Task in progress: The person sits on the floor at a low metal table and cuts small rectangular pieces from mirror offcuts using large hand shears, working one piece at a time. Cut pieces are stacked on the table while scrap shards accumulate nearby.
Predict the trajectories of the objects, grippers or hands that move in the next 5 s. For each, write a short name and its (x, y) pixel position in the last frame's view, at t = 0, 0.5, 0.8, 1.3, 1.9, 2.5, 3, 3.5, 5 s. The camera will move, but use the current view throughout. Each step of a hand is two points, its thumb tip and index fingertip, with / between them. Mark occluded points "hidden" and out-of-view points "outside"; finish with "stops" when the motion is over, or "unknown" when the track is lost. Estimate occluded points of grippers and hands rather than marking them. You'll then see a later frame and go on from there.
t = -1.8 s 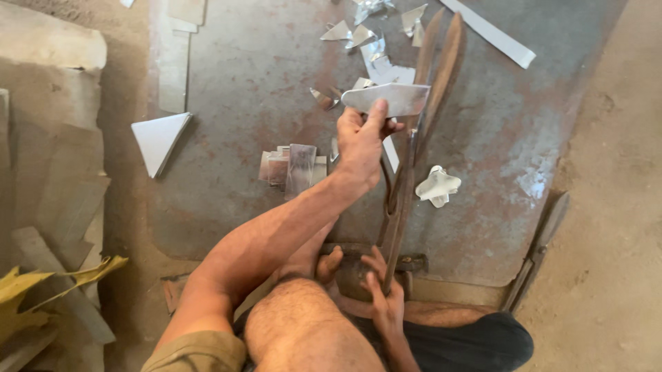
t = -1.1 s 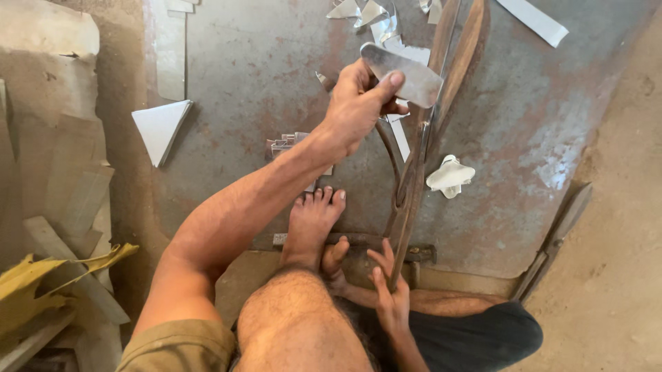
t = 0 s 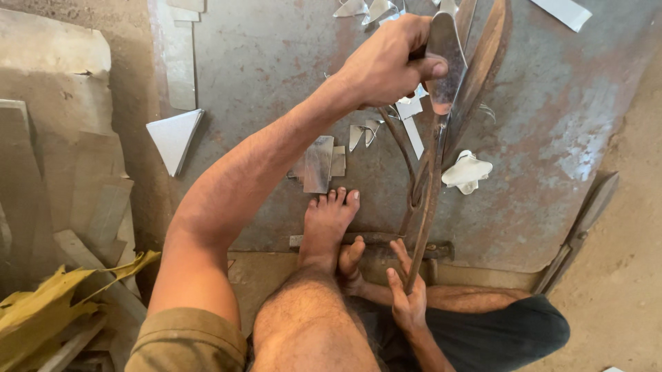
small shiny metal piece: (447, 62) (448, 65) (447, 64) (437, 88) (419, 143) (450, 207) (468, 173) stops
small shiny metal piece: hidden hidden hidden hidden hidden hidden (316, 152) (340, 189) (399, 229)
left hand: (445, 64)/(429, 56) (448, 69)/(422, 64) (447, 70)/(444, 69) (442, 88)/(437, 88) (418, 146)/(416, 145) (372, 209)/(378, 172) (314, 189)/(352, 125) (344, 224)/(342, 142) (393, 250)/(410, 204)
right hand: (391, 271)/(396, 245) (396, 250)/(414, 226) (399, 246)/(419, 223) (399, 248)/(418, 228) (392, 239)/(423, 220) (451, 204)/(456, 198) (502, 180)/(516, 170) (404, 245)/(413, 232) (360, 263)/(416, 216)

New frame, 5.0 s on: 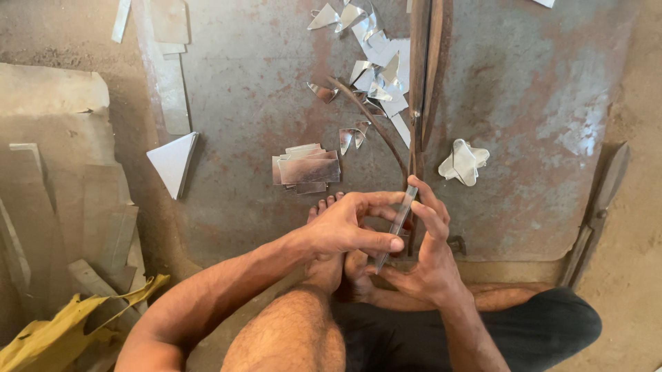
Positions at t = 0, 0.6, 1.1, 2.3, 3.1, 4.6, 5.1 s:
large rusty hand shears: (419, 122) (419, 122) (424, 100) (426, 132) (433, 131) (437, 141) (436, 138)
small shiny metal piece: (398, 224) (404, 179) (408, 156) (415, 68) (421, 72) (419, 104) (419, 105)
left hand: (395, 247)/(409, 200) (398, 192)/(391, 140) (390, 166)/(377, 100) (397, 90)/(407, 15) (397, 98)/(413, 20) (442, 154)/(413, 97) (440, 148)/(414, 95)
right hand: (365, 265)/(412, 208) (385, 229)/(440, 177) (394, 216)/(437, 181) (399, 284)/(398, 264) (403, 256)/(418, 226) (406, 269)/(417, 239) (408, 258)/(404, 239)

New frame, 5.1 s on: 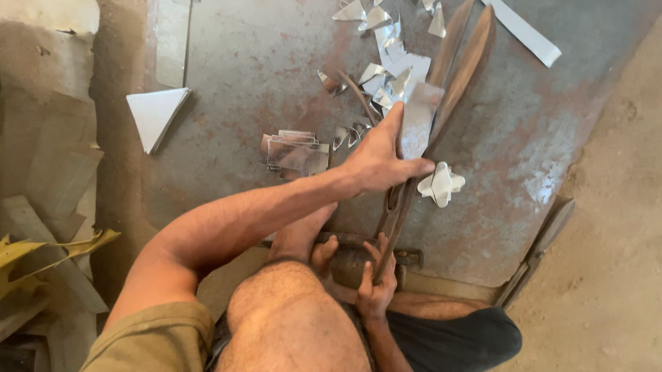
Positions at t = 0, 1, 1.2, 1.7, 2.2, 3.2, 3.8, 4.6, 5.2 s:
large rusty hand shears: (422, 155) (421, 155) (421, 154) (421, 151) (421, 147) (419, 143) (419, 141) (417, 146) (419, 147)
small shiny metal piece: (419, 121) (415, 125) (415, 127) (410, 128) (407, 119) (402, 95) (391, 82) (395, 74) (413, 66)
left hand: (428, 166)/(416, 110) (430, 172)/(411, 109) (417, 176)/(400, 123) (407, 176)/(403, 109) (381, 162)/(399, 109) (389, 116)/(435, 38) (386, 87)/(385, 82) (397, 79)/(396, 72) (412, 73)/(412, 64)
right hand: (369, 261)/(370, 243) (363, 272)/(357, 256) (364, 270)/(355, 256) (360, 277)/(350, 264) (361, 285)/(351, 274) (362, 276)/(355, 260) (361, 276)/(353, 262) (361, 280)/(352, 264) (359, 282)/(361, 258)

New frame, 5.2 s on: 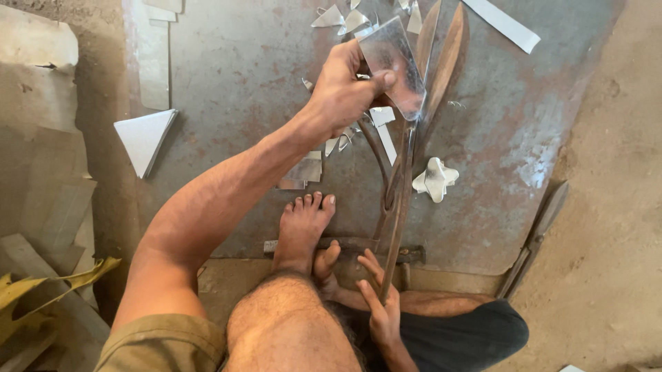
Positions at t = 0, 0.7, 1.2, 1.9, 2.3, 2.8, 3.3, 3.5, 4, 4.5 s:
large rusty hand shears: (410, 145) (412, 148) (415, 138) (408, 144) (402, 157) (408, 135) stops
small shiny metal piece: (396, 66) (419, 62) (418, 60) (404, 83) (397, 102) (368, 226) (382, 195) (356, 203) (384, 189) (392, 201)
left hand: (395, 73)/(395, 64) (412, 67)/(418, 46) (413, 66)/(415, 50) (401, 89)/(402, 79) (395, 107)/(402, 88) (340, 230)/(357, 211) (361, 216)/(372, 181) (361, 224)/(376, 200) (360, 213)/(372, 171) (366, 212)/(382, 185)
right hand: (364, 284)/(364, 259) (368, 273)/(386, 239) (374, 254)/(387, 228) (372, 257)/(378, 239) (371, 230)/(381, 219) (364, 232)/(369, 228) (364, 210)/(380, 194) (340, 262)/(390, 194) (365, 219)/(402, 184) (392, 206)/(395, 202)

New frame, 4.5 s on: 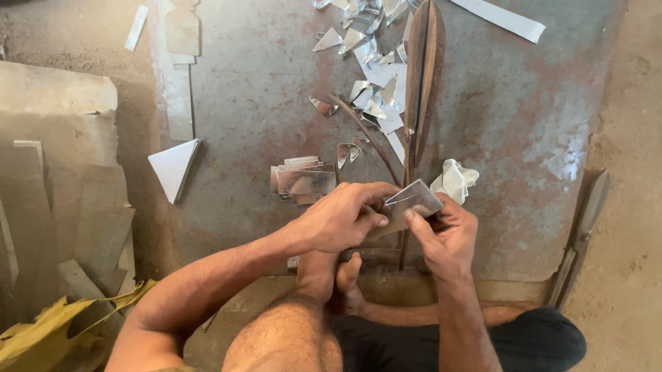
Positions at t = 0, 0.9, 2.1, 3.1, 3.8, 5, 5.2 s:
large rusty hand shears: (412, 137) (418, 149) (433, 148) (425, 159) (431, 153) (425, 152) (427, 149)
small shiny metal piece: (408, 206) (410, 95) (419, 97) (414, 120) (417, 138) (413, 116) (415, 116)
left hand: (381, 219)/(395, 191) (401, 108)/(408, 91) (410, 115)/(411, 97) (408, 132)/(409, 115) (426, 114)/(430, 125) (422, 123)/(423, 123) (419, 130)/(417, 124)
right hand: (409, 212)/(411, 208) (386, 307)/(385, 308) (399, 261)/(415, 238) (399, 272)/(408, 247) (397, 279)/(395, 261) (393, 294)/(383, 276) (394, 291)/(384, 271)

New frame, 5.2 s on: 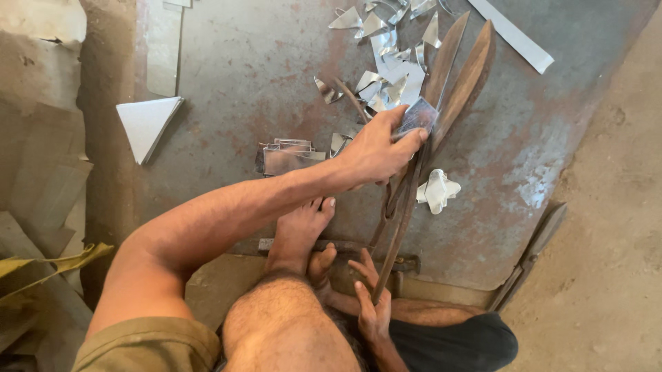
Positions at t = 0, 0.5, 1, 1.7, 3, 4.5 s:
small shiny metal piece: (417, 120) (417, 107) (398, 103) (392, 108) (422, 86) (415, 106)
left hand: (419, 136)/(416, 128) (405, 120)/(402, 108) (394, 121)/(395, 110) (389, 104)/(392, 106) (420, 89)/(422, 94) (413, 108)/(402, 111)
right hand: (358, 284)/(352, 263) (365, 277)/(357, 258) (367, 267)/(360, 253) (356, 280)/(350, 267) (357, 286)/(358, 261) (368, 261)/(391, 240)

